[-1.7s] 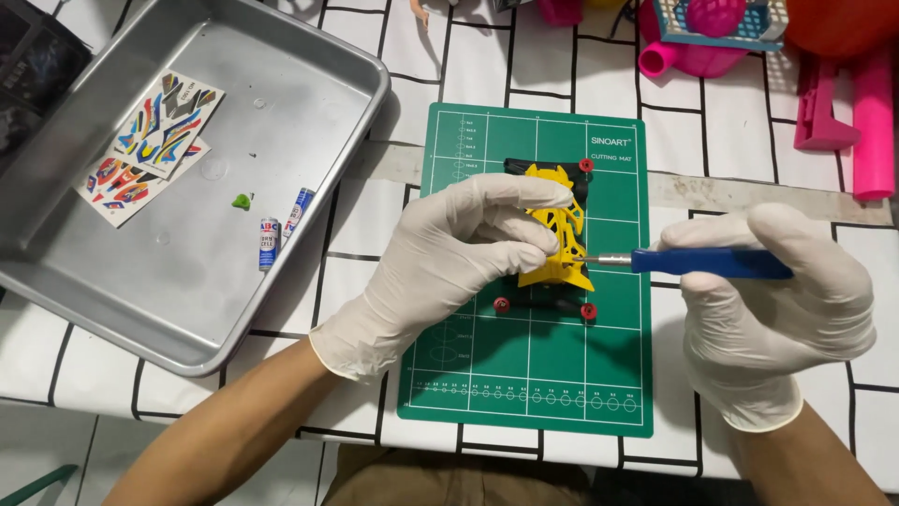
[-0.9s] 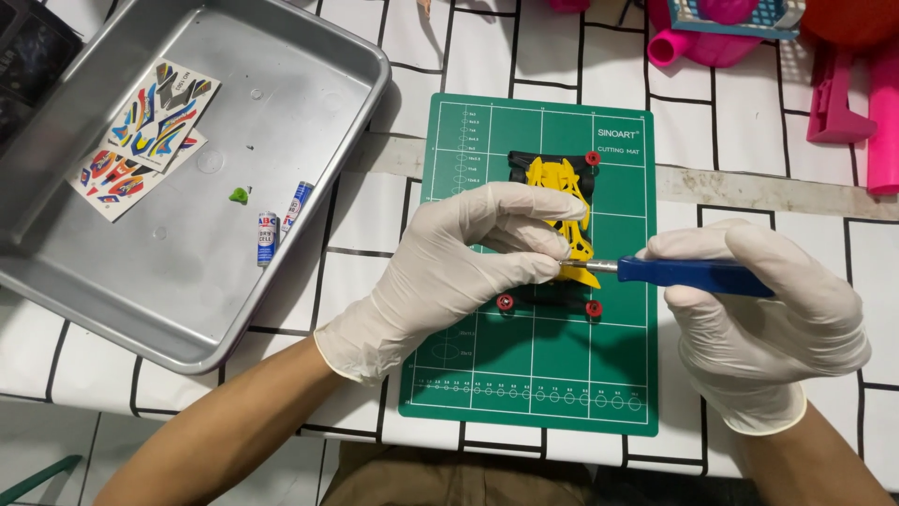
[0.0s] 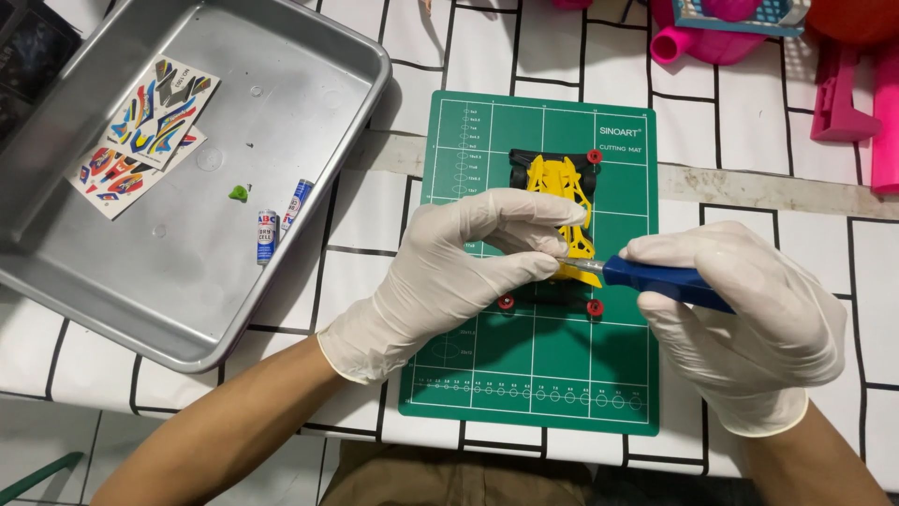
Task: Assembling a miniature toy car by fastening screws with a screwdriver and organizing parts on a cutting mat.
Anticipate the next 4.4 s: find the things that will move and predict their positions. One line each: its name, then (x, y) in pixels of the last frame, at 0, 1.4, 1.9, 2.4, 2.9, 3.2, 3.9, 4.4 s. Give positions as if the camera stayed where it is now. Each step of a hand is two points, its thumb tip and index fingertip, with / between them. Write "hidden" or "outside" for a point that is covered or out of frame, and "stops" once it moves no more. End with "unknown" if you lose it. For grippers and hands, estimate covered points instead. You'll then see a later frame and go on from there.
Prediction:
yellow and black toy car: (553, 229) (553, 229) (553, 229) (554, 229) (554, 193) stops
blue-handled screwdriver: (656, 280) (661, 282) (668, 281) (692, 260) (662, 247) (646, 250) (634, 253) (631, 256)
tiny metal screw: (562, 259) (562, 263) (563, 263) (587, 266) (610, 269) (598, 268) (590, 271) (590, 273)
left hand: (560, 265)/(572, 216) (566, 270)/(571, 222) (569, 276)/(576, 224) (565, 327)/(596, 256) (546, 274)/(588, 211) (572, 286)/(589, 204) (582, 279)/(587, 205) (582, 277)/(586, 207)
right hand: (638, 287)/(646, 248) (639, 295)/(727, 251) (648, 288)/(739, 243) (678, 261)/(732, 205) (646, 241)/(665, 204) (633, 243)/(639, 222) (619, 252)/(627, 225) (646, 248)/(629, 223)

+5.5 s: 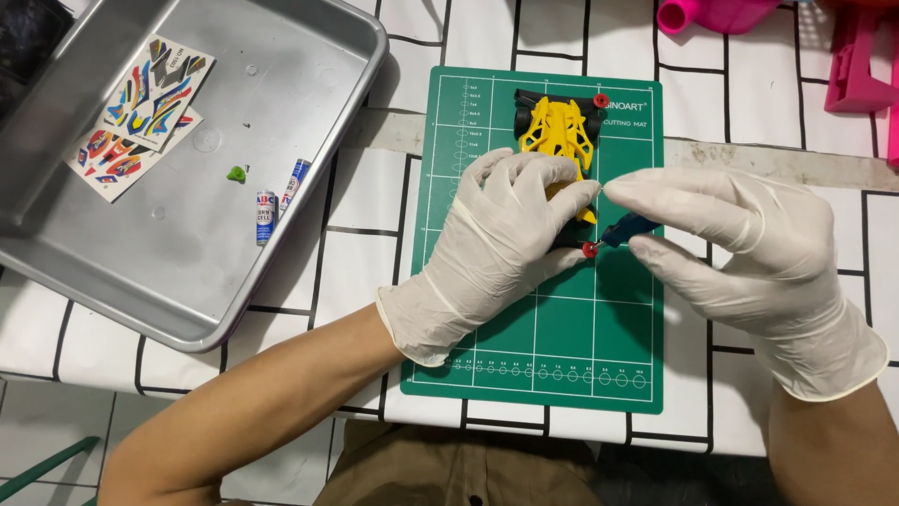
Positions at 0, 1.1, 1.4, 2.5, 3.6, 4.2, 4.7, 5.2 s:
blue-handled screwdriver: (628, 229) (626, 230) (625, 231) (627, 234) (535, 341) (664, 221) (751, 154) (764, 144)
tiny metal screw: (591, 249) (591, 248) (590, 248) (591, 248) hidden (593, 269) stops
left hand: (582, 250)/(588, 180) (583, 250)/(588, 180) (582, 249)/(589, 180) (588, 247)/(587, 180) (574, 222)/(586, 185) (368, 122)/(363, 133) (249, 175)/(238, 172) (336, 154)/(350, 150)
right hand: (625, 231)/(627, 192) (619, 232)/(619, 197) (620, 233)/(618, 199) (605, 240)/(620, 196) (542, 351)/(534, 322) (645, 236)/(663, 209) (705, 159)/(809, 61) (722, 138)/(830, 44)

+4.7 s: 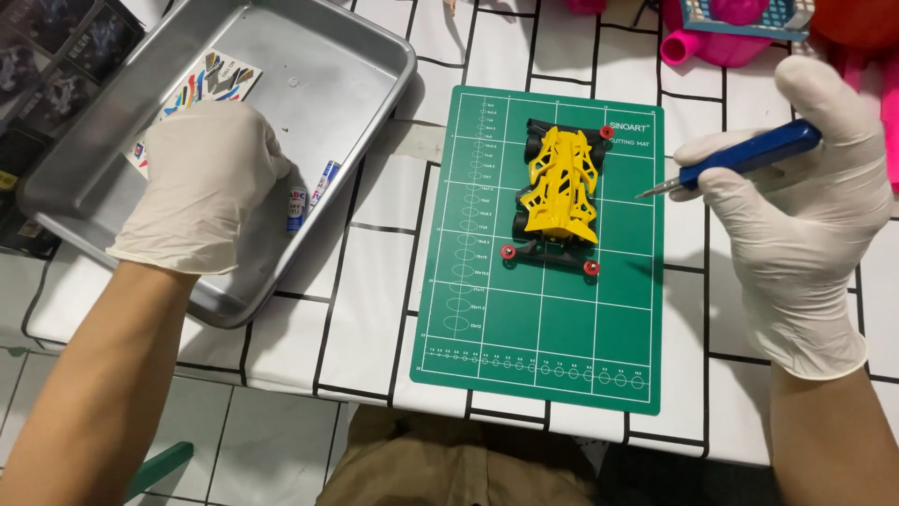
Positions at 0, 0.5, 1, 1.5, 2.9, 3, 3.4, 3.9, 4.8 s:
yellow and black toy car: (559, 195) (559, 195) (559, 195) (559, 195) (559, 195) (559, 195) (559, 195) (557, 213) (552, 260)
blue-handled screwdriver: (733, 159) (745, 150) (744, 152) (703, 205) (700, 222) (701, 222) (719, 206) (726, 144) (661, 158)
tiny metal screw: hidden hidden hidden (601, 211) (597, 206) (598, 203) (601, 194) (636, 155) (599, 178)
left hand: (281, 172)/(270, 170) (366, 149)/(378, 146) (592, 229)/(603, 227) (584, 222)/(591, 204) (588, 224)/(589, 202) (589, 223)/(590, 200) (590, 223)/(592, 175) (587, 226)/(570, 213) (573, 260)/(564, 236)
right hand: (694, 164)/(779, 78) (710, 146)/(797, 65) (706, 157)/(794, 74) (674, 218)/(736, 156) (670, 237)/(753, 167) (673, 235)/(760, 165) (704, 218)/(801, 141) (709, 150)/(798, 83) (653, 158)/(687, 106)

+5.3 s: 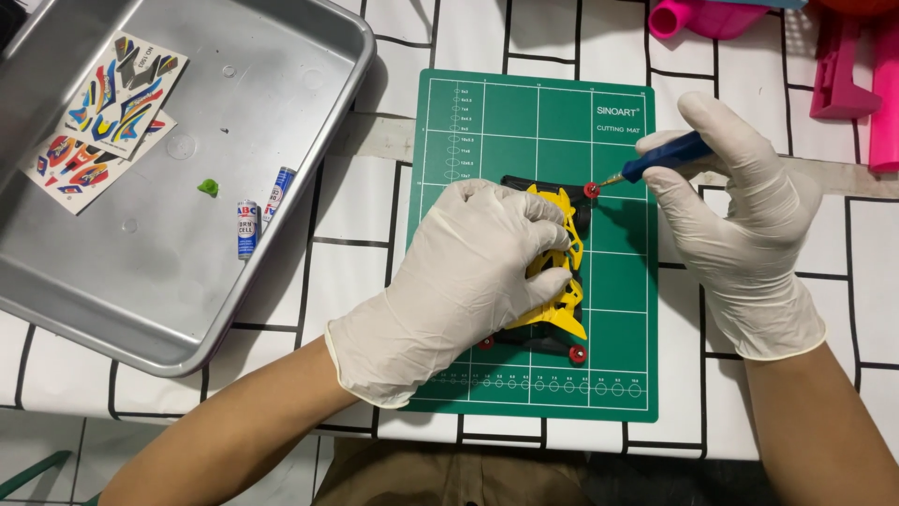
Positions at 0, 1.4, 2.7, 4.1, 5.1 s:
blue-handled screwdriver: (660, 159) (649, 162) (650, 167) (674, 164) (686, 181)
left hand: (565, 269)/(553, 242) (568, 265)/(553, 243) (568, 266)/(551, 241) (570, 264)/(554, 245) (209, 130)/(225, 90)
right hand: (647, 159)/(687, 105) (648, 164)/(675, 108) (639, 167)/(673, 113) (657, 168)/(709, 105) (664, 178)/(726, 145)

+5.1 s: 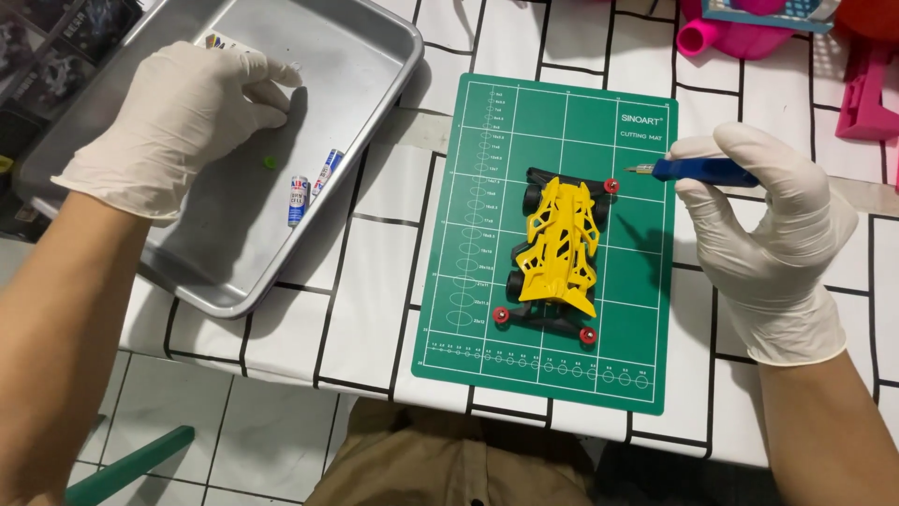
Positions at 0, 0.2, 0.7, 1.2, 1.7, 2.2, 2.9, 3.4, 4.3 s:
yellow and black toy car: (558, 253) (558, 253) (558, 253) (558, 253) (558, 253) (558, 253) (558, 253) (562, 250) (574, 294)
blue-handled screwdriver: (695, 170) (696, 170) (716, 176) (652, 207) (657, 213) (649, 220) (647, 211) (659, 185) (626, 181)
tiny metal screw: hidden hidden hidden (569, 196) (570, 197) (569, 199) (569, 191) (573, 168) (562, 188)
left hand: (274, 114)/(291, 80) (281, 108)/(298, 76) (544, 177)/(558, 70) (556, 192)/(565, 102) (562, 194)/(572, 123) (557, 195)/(575, 129) (560, 189)/(575, 129) (551, 219)/(535, 127) (574, 287)/(566, 158)
right hand: (677, 169)/(732, 135) (677, 171)/(731, 136) (698, 183)/(767, 131) (641, 223)/(665, 182) (644, 222)/(655, 191) (637, 231)/(640, 195) (653, 221)/(684, 169) (671, 198)/(704, 142) (642, 179)/(652, 137)

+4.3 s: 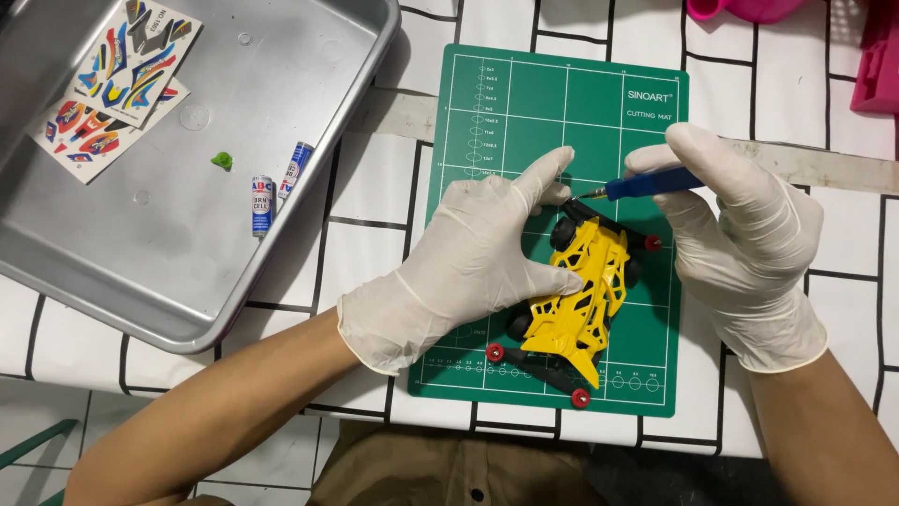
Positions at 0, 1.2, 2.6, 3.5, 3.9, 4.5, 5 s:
left hand: (579, 292)/(568, 150) (580, 291)/(585, 188) stops
right hand: (663, 180)/(681, 136) (629, 187)/(658, 145) (633, 180)/(653, 133) (626, 195)/(653, 142) (629, 186)/(660, 135) (641, 184)/(663, 136) (620, 200)/(650, 149)

